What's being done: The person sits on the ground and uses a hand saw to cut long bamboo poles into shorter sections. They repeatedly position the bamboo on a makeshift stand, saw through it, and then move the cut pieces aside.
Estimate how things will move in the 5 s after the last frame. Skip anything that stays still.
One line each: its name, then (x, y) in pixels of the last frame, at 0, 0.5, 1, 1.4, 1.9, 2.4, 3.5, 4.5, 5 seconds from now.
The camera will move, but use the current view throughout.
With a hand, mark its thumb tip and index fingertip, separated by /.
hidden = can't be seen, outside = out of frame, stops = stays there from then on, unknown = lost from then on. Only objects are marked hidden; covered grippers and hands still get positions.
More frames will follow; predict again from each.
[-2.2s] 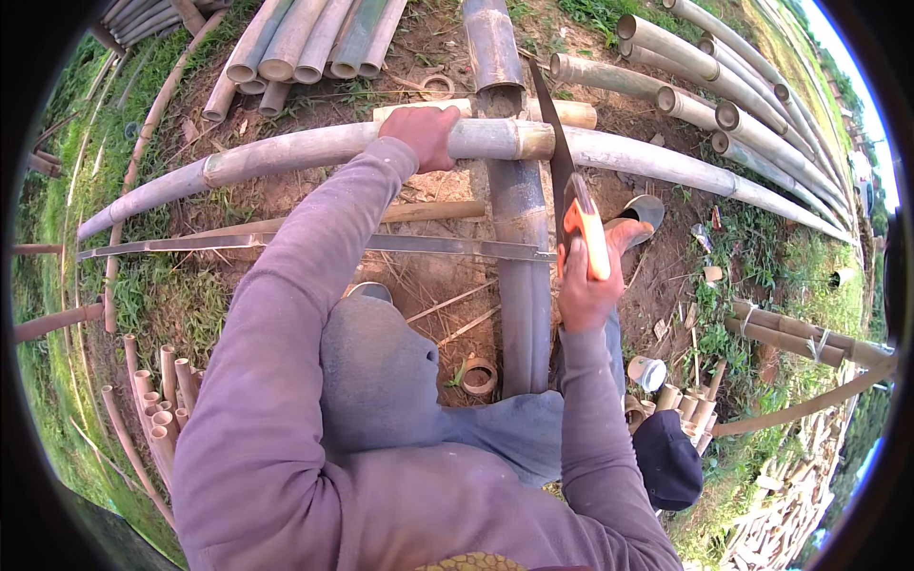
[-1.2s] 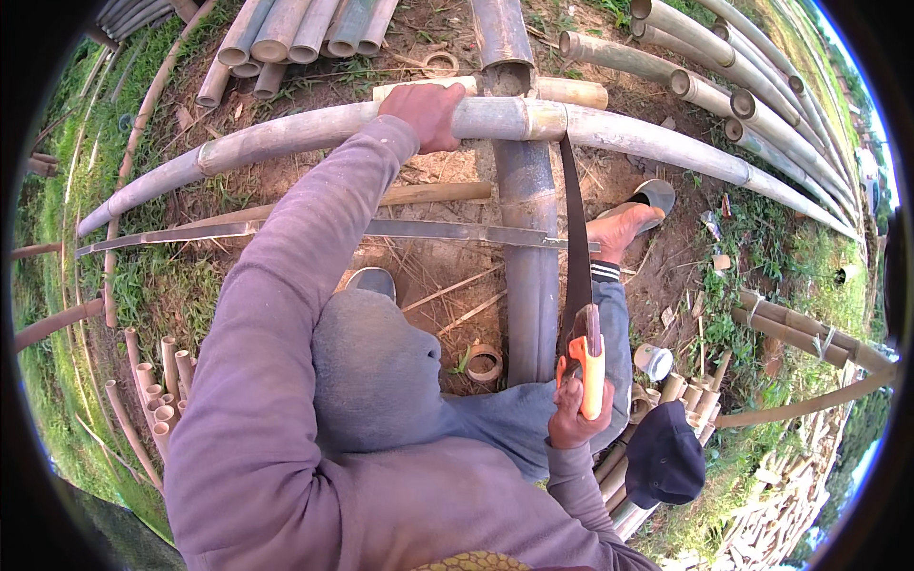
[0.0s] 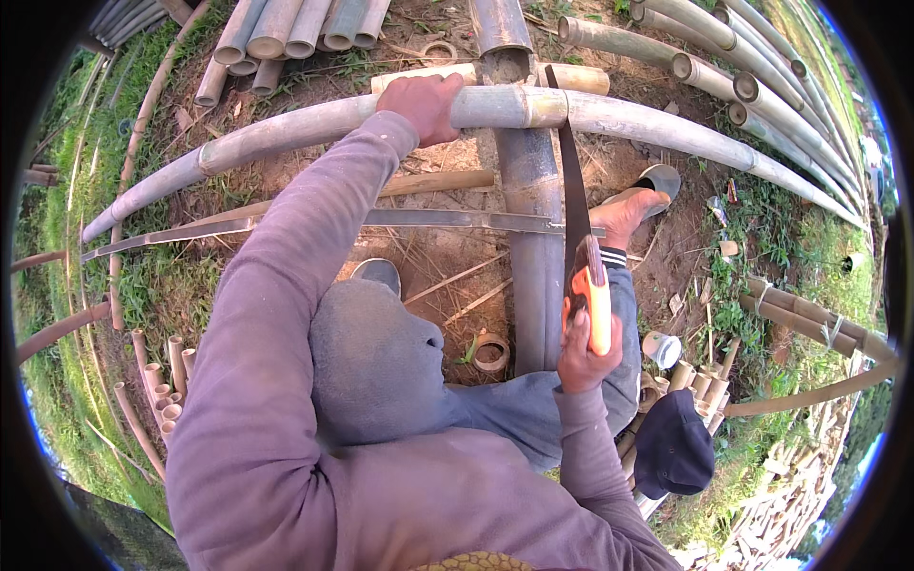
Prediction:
hand saw with orange handle: (578, 228) (582, 272) (576, 265) (604, 141) (681, 211) hidden (645, 254) stops
pale grey bamboo section: (307, 126) (306, 127) (303, 129) (297, 122) (273, 154) (222, 175) (320, 67) outside (331, 14)
left hand: (451, 128)/(446, 91) (449, 130)/(442, 93) (449, 124)/(442, 89) (451, 124)/(443, 89) (333, 127)/(281, 92) (217, 163)/(227, 160) (422, 132)/(415, 112) (398, 135)/(389, 121) (373, 177)/(351, 165)
right hand: (580, 295)/(586, 292) (578, 342)/(584, 335) (579, 334)/(583, 332) (597, 228)/(604, 229) (637, 278)/(656, 266) (540, 170)/(559, 111) (637, 396)/(666, 363) (407, 207)/(448, 187) (394, 226)/(411, 188)

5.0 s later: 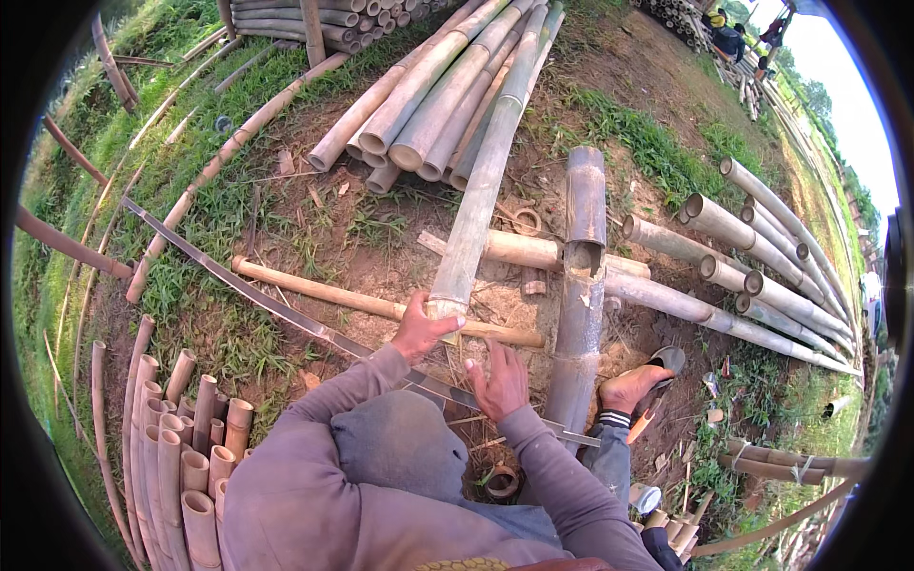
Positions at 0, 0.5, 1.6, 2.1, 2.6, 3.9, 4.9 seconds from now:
hand saw with orange handle: (641, 421) (641, 421) (641, 421) (641, 421) (641, 421) (665, 383) (670, 426)
pale grey bamboo section: (487, 171) (521, 139) (446, 232) (449, 107) (485, 139) (435, 119) (435, 119)
long greenish bamboo pole: (721, 320) (721, 320) (721, 320) (721, 320) (721, 320) (731, 321) (641, 351)
left hand: (459, 316)/(437, 296) (460, 216)/(473, 220) (345, 439)/(333, 415) (434, 204)/(441, 206) (435, 163)/(433, 202) (604, 287)/(621, 260) (291, 280)/(301, 245)
right hand: (468, 363)/(489, 336) (512, 442)/(529, 421) (407, 273)/(413, 272) (463, 263)/(483, 234) (518, 470)/(538, 445) (615, 423)/(625, 428) (705, 378)/(686, 371)

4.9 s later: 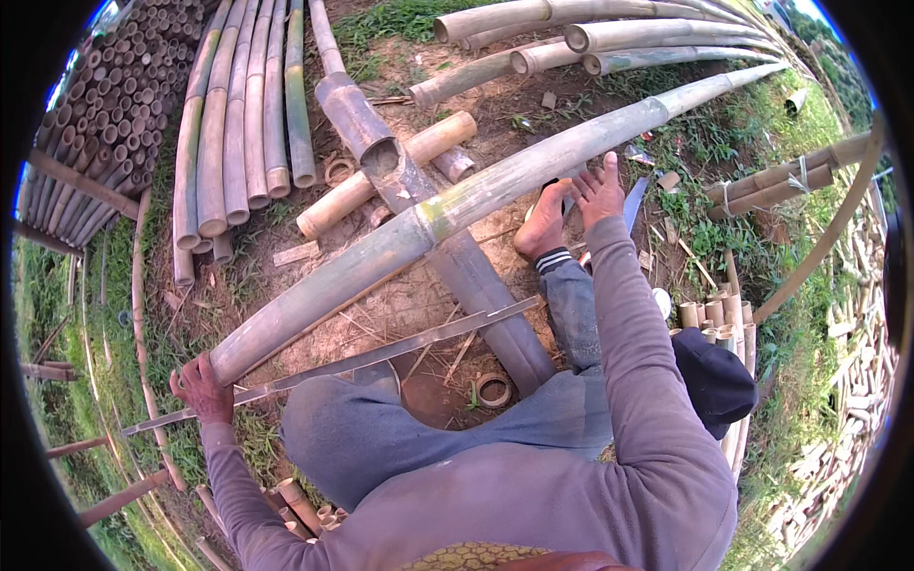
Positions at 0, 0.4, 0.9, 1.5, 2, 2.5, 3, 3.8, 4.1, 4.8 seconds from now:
hand saw with orange handle: (631, 207) (631, 207) (631, 207) (631, 207) (631, 207) (631, 207) (631, 207) (631, 207) (631, 207) (603, 222)
long greenish bamboo pole: (486, 193) (326, 232) (243, 305) (241, 300) (256, 299) (256, 299) (256, 299) (256, 299) (256, 299) (405, 194)
long thin split bamboo strip: (343, 365) (343, 365) (343, 365) (293, 364) (290, 362) (267, 337) (273, 336) (298, 311) (293, 276) (291, 260)
left hand: (224, 376)/(202, 352) (248, 375)/(237, 358) (171, 356)/(178, 349) (224, 376)/(216, 401) (225, 385)/(236, 398) (178, 392)/(187, 387) (173, 398)/(175, 393) (166, 401)/(168, 409) (234, 308)/(221, 295) (270, 292)/(262, 274)
right hand: (606, 157)/(588, 165) (387, 184)/(387, 187) (407, 217)/(393, 164) (334, 256)/(316, 214) (374, 316)/(346, 276) (437, 286)/(423, 272) (377, 304)/(357, 283) (342, 284)/(324, 264) (324, 252)/(318, 231) (580, 253)/(591, 250)

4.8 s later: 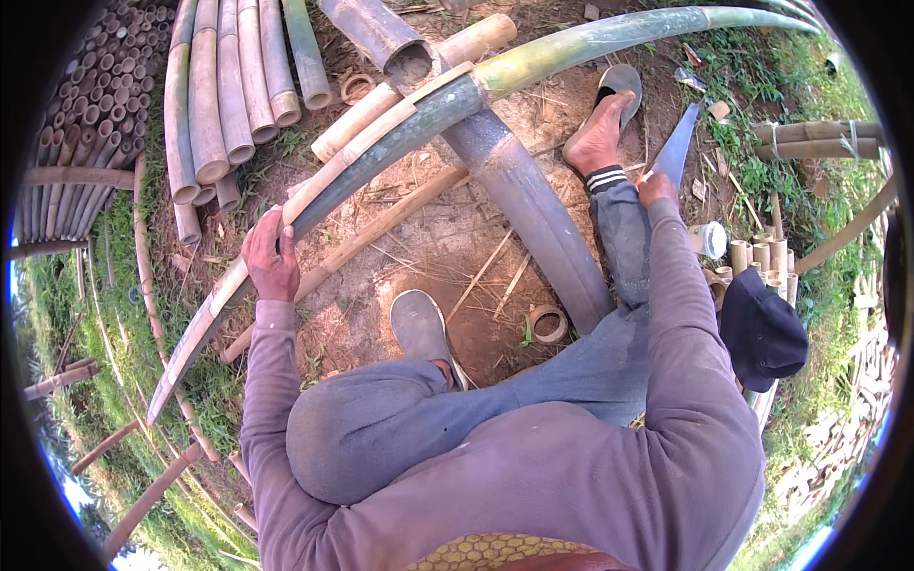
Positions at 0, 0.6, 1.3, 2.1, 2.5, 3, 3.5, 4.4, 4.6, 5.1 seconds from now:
hand saw with orange handle: (671, 154) (712, 181) (555, 250) (547, 243) (553, 244) (543, 237) (542, 241) (538, 252) (539, 230) (531, 203)
long greenish bamboo pole: (457, 100) (441, 113) (419, 126) (406, 135) (405, 137) (402, 137) (402, 137) (398, 141) (404, 133) (404, 132)
long thin split bamboo strip: (317, 183) (288, 209) (270, 225) (267, 233) (267, 231) (267, 239) (315, 309) (275, 341) stops
left hand: (292, 222)/(282, 202) (321, 220)/(297, 182) (312, 201)/(306, 170) (316, 203)/(307, 171) (315, 200)/(307, 169) (318, 197)/(298, 172) (328, 311)/(314, 287) (375, 186)/(356, 153) (379, 172)/(364, 140) (393, 153)/(363, 120)
right hand: (644, 184)/(654, 182) (712, 201)/(710, 204) (589, 356)/(597, 342) (589, 337)/(592, 337) (588, 344)/(594, 344) (582, 331)/(584, 329) (579, 337)/(580, 332) (574, 368)/(590, 323) (576, 349)/(594, 309) (573, 323)/(593, 273)

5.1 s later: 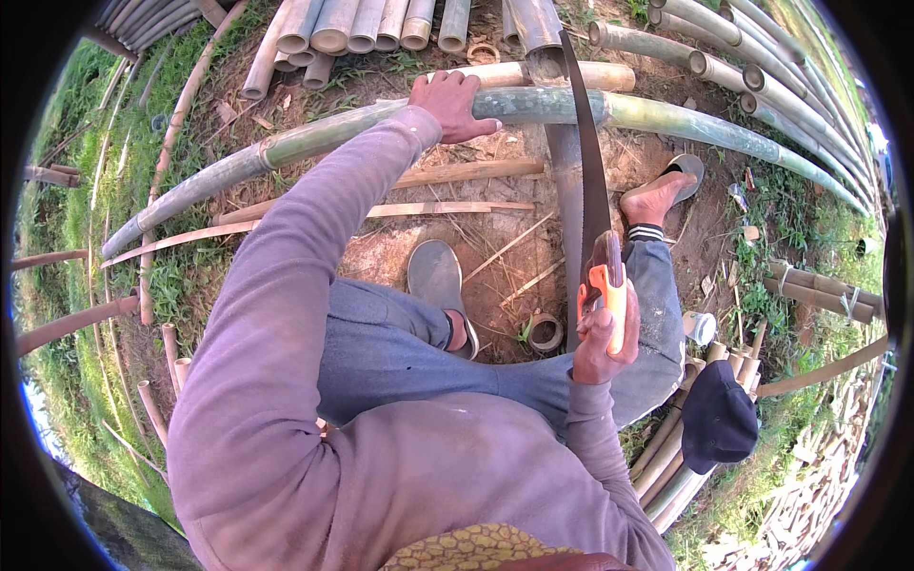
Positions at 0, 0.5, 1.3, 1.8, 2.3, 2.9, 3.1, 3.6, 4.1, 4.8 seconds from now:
hand saw with orange handle: (596, 207) (581, 227) (575, 228) (574, 229) (571, 205) (569, 132) (572, 136) (582, 210) (575, 161) (569, 119)
long greenish bamboo pole: (517, 106) (533, 107) (530, 108) (530, 109) (524, 108) (482, 107) (408, 118) (490, 102) (489, 94) (425, 92)
left hand: (489, 119)/(474, 80) (542, 95)/(505, 96) (543, 96)/(503, 95) (543, 95)/(503, 95) (542, 94)/(503, 95) (474, 140)/(471, 80) (385, 149)/(382, 91) (365, 141)/(363, 109) (357, 134)/(363, 101) (396, 114)/(396, 82)
right hand: (604, 309)/(622, 281) (586, 330)/(611, 302) (586, 324)/(604, 299) (583, 324)/(601, 299) (582, 302)/(599, 275) (597, 209)/(606, 185) (598, 207)/(608, 184) (591, 304)/(613, 277) (588, 243)/(608, 218) (600, 175)/(601, 154)

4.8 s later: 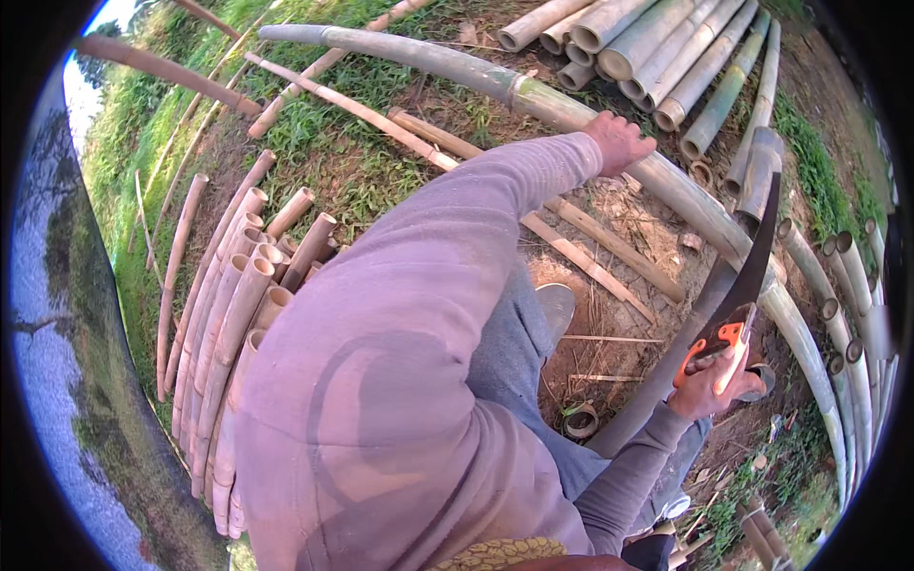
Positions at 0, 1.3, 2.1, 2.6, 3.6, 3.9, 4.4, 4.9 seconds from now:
hand saw with orange handle: (743, 293) (742, 296) (686, 384) (683, 380) (716, 321) (735, 298) (709, 331) (683, 370)
long greenish bamboo pole: (664, 178) (695, 226) (691, 221) stops
left hand: (621, 168)/(640, 144) (599, 177)/(625, 154) (600, 173)/(621, 152) (594, 174)/(622, 148) (594, 172)/(625, 145) (596, 182)/(625, 156) (598, 172)/(623, 147) (592, 177)/(622, 149)
right hand: (732, 349)/(740, 333) (714, 351)/(734, 345) (642, 454)/(668, 444) (637, 452)/(664, 441) (682, 383)/(705, 375) (705, 359)/(725, 350) (673, 398)/(696, 389) (642, 437)/(667, 426)

